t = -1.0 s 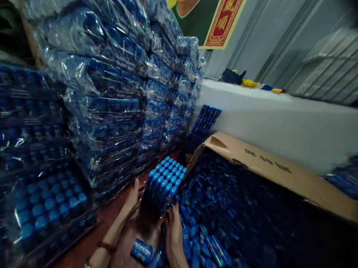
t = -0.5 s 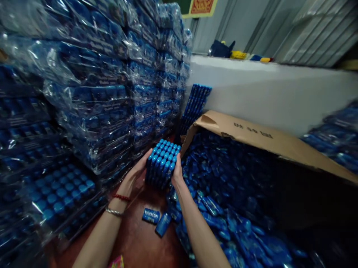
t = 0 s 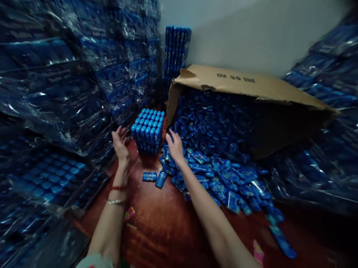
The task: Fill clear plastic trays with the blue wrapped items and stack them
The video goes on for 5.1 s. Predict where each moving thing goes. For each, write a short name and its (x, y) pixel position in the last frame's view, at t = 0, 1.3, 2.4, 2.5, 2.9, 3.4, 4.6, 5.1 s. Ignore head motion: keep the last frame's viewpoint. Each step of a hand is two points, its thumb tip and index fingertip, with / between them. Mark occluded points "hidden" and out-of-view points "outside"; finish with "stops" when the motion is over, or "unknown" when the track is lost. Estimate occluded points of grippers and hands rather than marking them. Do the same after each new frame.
left hand: (115, 134)/(125, 129) (202, 238)/(205, 218) (194, 235)/(199, 219) (194, 235)/(200, 221) (214, 233)/(215, 216) outside outside outside
right hand: (169, 142)/(171, 135) outside outside outside outside outside outside outside

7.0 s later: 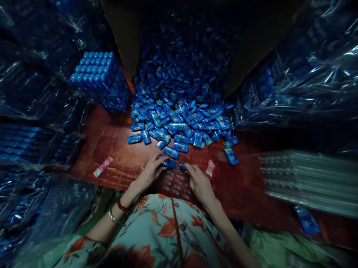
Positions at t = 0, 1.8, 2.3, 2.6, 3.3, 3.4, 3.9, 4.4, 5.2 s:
blue wrapped item: (182, 167) hidden (174, 166) stops
blue wrapped item: hidden (171, 152) (173, 154) (169, 147) (165, 174) (163, 173) (156, 169) stops
blue wrapped item: hidden (181, 146) (180, 148) (197, 156) (174, 173) (173, 172) (167, 168) stops
blue wrapped item: hidden hidden hidden hidden (161, 144) (161, 144) (161, 144) (142, 157) (158, 175)
blue wrapped item: hidden hidden hidden hidden hidden hidden hidden (193, 170) (166, 176)
left hand: (166, 165)/(171, 158) (168, 172)/(172, 164) (172, 153)/(177, 154) (166, 151)/(170, 150) (159, 177)/(167, 172) (161, 178)/(169, 173) (156, 153)/(161, 147) (143, 158)/(142, 147) (156, 182)/(163, 175)
right hand: (191, 173)/(183, 163) (180, 170)/(170, 160) (181, 151)/(180, 143) (195, 160)/(197, 151) (185, 178)/(174, 172) (180, 180)/(171, 174) (188, 155)/(184, 147) (196, 172)/(194, 163) (168, 181)/(163, 178)

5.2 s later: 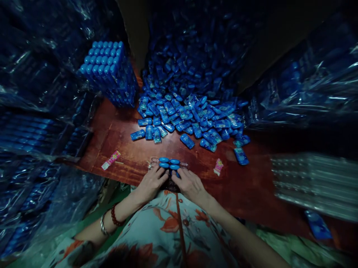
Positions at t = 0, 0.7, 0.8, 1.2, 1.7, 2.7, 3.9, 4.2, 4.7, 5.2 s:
blue wrapped item: (167, 172) (173, 155) stops
blue wrapped item: hidden (155, 131) (155, 132) (156, 179) (160, 174) (172, 161) stops
blue wrapped item: (187, 141) (185, 139) (187, 143) (193, 176) (191, 173) (183, 164) stops
blue wrapped item: (138, 135) (138, 135) (138, 135) (138, 135) (138, 135) (146, 171) (173, 170) (170, 165) (175, 163) (175, 163)
blue wrapped item: hidden hidden hidden hidden hidden (197, 180) (184, 173) (181, 168) (186, 164) (186, 164)
blue wrapped item: hidden hidden hidden hidden hidden hidden (150, 131) (150, 131) (151, 131) (152, 165)
blue wrapped item: hidden hidden hidden hidden hidden hidden hidden hidden (204, 146) (188, 175)
left hand: (165, 178)/(171, 171) (161, 135)/(157, 121) (158, 136)/(158, 125) (154, 182)/(156, 176) (170, 184)/(174, 180) (150, 174)/(149, 174) (169, 170)/(174, 170) (165, 168)/(168, 163) (156, 135)/(153, 125) (152, 165)/(150, 167)
right hand: (177, 178)/(171, 174) (186, 143)/(186, 132) (188, 147)/(187, 136) (199, 178)/(193, 173) (180, 180)/(175, 175) (199, 184)/(197, 174) (188, 178)/(180, 172) (183, 175)/(177, 167) (206, 149)/(206, 146) (196, 179)/(188, 174)

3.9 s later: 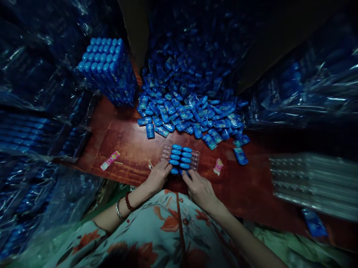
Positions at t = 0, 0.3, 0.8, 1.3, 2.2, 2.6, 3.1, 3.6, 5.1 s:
clear plastic tray: (180, 161) (180, 161) (180, 161) (180, 161) (180, 161) (180, 155) (184, 147) (184, 152) (186, 142)
blue wrapped item: (174, 170) (171, 165) (176, 163) stops
blue wrapped item: (185, 173) (182, 169) (187, 164) stops
blue wrapped item: (150, 131) (150, 131) (150, 130) (152, 166) (175, 184) (174, 168) (179, 162) (178, 183) hidden
blue wrapped item: hidden hidden (204, 146) (190, 176) (189, 170) stops
left hand: (169, 170)/(174, 169) (165, 168)/(168, 163) (155, 135)/(153, 125) (152, 165)/(150, 167) (169, 181)/(177, 173) (167, 167)/(173, 164) (169, 155)/(175, 155) (169, 156)/(173, 154) (171, 153)/(174, 153)
right hand: (188, 178)/(181, 172) (183, 175)/(177, 167) (206, 148)/(206, 145) (196, 178)/(189, 174) (182, 182)/(172, 172) (204, 169)/(199, 162) (195, 156)/(190, 154) (192, 162)/(192, 153) (192, 160)/(184, 153)

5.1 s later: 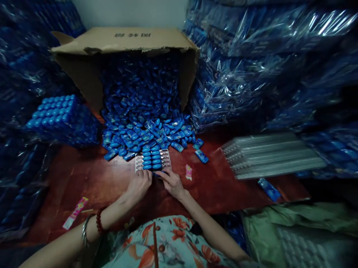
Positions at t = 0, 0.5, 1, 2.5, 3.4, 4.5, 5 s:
clear plastic tray: (153, 161) (153, 163) (153, 166) (146, 184) stops
blue wrapped item: (201, 156) (199, 155) (187, 163) (183, 160) (166, 162) (155, 165) (149, 168)
blue wrapped item: hidden hidden hidden (171, 149) (118, 172) (130, 167) (123, 172)
left hand: (143, 177)/(146, 176) (142, 176)/(143, 174) (155, 165)/(159, 155) (172, 151)/(174, 151) (127, 170)/(127, 166) (137, 167)/(142, 167) (136, 172)/(138, 161)
right hand: (163, 176)/(154, 171) (198, 157)/(204, 149) (189, 168)/(191, 163) (188, 162)/(185, 155) (173, 160)/(169, 158) (170, 164)/(163, 162) (167, 152)/(164, 154)

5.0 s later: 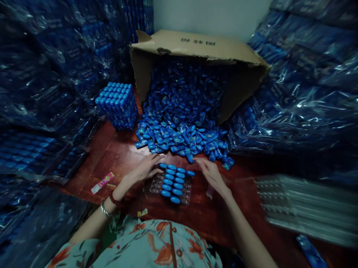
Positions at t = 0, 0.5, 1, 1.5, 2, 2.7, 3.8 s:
blue wrapped item: hidden (147, 154) (154, 169) (161, 171) stops
blue wrapped item: hidden (204, 168) (190, 178) (187, 176) stops
blue wrapped item: hidden hidden hidden (140, 144) (140, 144) (144, 166) (156, 174)
blue wrapped item: hidden hidden hidden hidden hidden (202, 190) (185, 181)
left hand: (161, 167)/(165, 158) (148, 156)/(149, 151) (151, 171)/(154, 164) (159, 175)/(162, 177) (150, 157)/(153, 153) (144, 168)/(144, 158) (150, 177)/(159, 172)
right hand: (197, 160)/(191, 160) (203, 171)/(206, 163) (195, 183)/(190, 177) (189, 180)/(182, 178) (234, 165)/(242, 161) (202, 191)/(201, 186) (200, 181)/(197, 172)

